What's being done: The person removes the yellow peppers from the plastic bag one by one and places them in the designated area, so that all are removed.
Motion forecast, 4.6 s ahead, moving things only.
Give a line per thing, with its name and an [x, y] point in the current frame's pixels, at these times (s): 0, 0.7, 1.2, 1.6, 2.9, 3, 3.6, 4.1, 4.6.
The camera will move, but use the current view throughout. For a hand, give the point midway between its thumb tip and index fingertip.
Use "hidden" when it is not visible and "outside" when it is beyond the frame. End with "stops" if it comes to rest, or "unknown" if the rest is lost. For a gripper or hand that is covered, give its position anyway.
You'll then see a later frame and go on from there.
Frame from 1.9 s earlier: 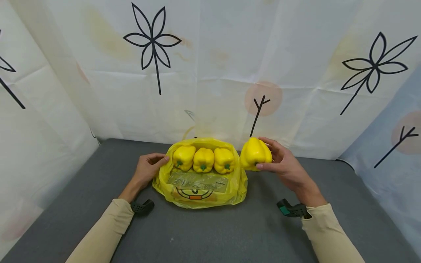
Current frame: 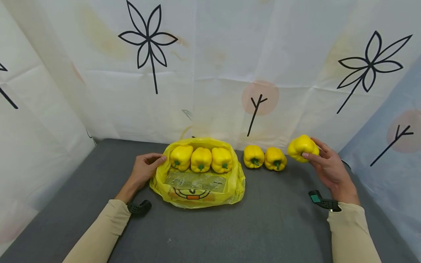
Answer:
yellow bell pepper: [303, 148] [304, 159] [301, 163] stops
right hand: [308, 145] [309, 155] [305, 160] [302, 160] [299, 160] [299, 160] [303, 159] [308, 154] [310, 148]

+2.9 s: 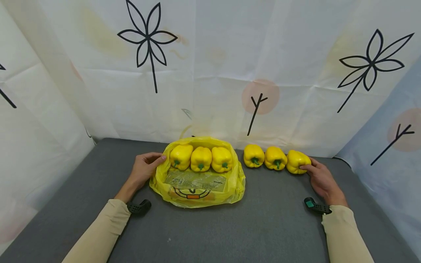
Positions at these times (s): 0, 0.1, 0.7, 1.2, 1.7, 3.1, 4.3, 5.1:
right hand: [300, 160] [300, 160] [303, 158] [308, 154] [310, 147] [290, 142] [267, 149] [256, 152]

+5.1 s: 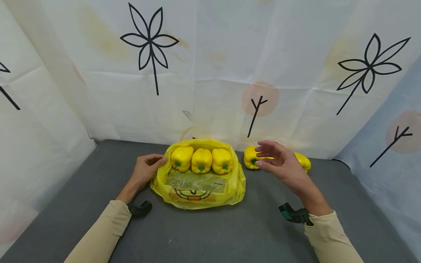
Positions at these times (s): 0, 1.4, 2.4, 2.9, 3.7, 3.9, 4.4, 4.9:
right hand: [256, 154] [225, 154] [222, 153] [219, 154] [218, 158] [218, 158] [219, 158] [223, 154]

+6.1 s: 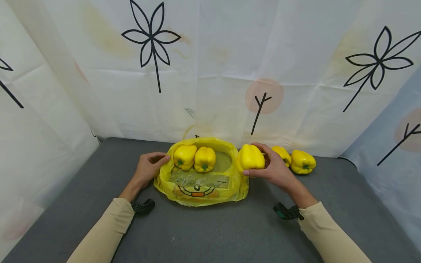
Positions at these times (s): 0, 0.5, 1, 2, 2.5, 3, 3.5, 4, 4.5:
yellow bell pepper: [251, 159] [260, 167] [265, 169] [263, 177] stops
right hand: [248, 157] [258, 162] [263, 165] [261, 173] stops

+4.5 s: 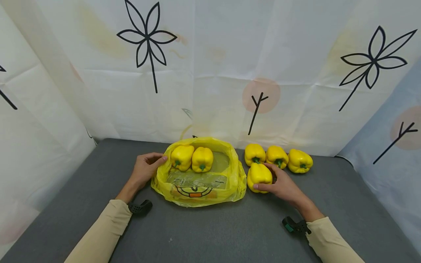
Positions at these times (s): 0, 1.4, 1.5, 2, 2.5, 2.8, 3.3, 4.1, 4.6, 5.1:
right hand: [259, 173] [264, 169] [264, 169] [266, 167] [264, 161] [261, 157] [251, 151] [230, 145] [219, 144] [210, 146]

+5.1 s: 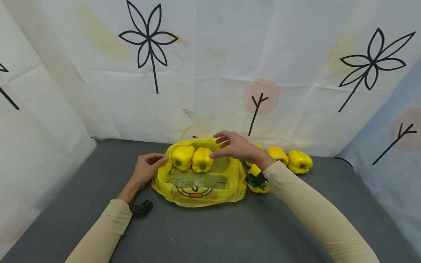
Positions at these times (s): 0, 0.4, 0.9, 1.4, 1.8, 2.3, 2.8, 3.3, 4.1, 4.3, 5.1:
yellow bell pepper: [203, 160] [203, 160] [203, 160] [203, 160] [202, 159] [202, 160] [203, 160] [204, 159] [210, 162] [213, 163] [224, 167]
right hand: [211, 146] [207, 145] [203, 148] [201, 150] [200, 152] [200, 154] [200, 155] [201, 154] [209, 157] [211, 158] [224, 162]

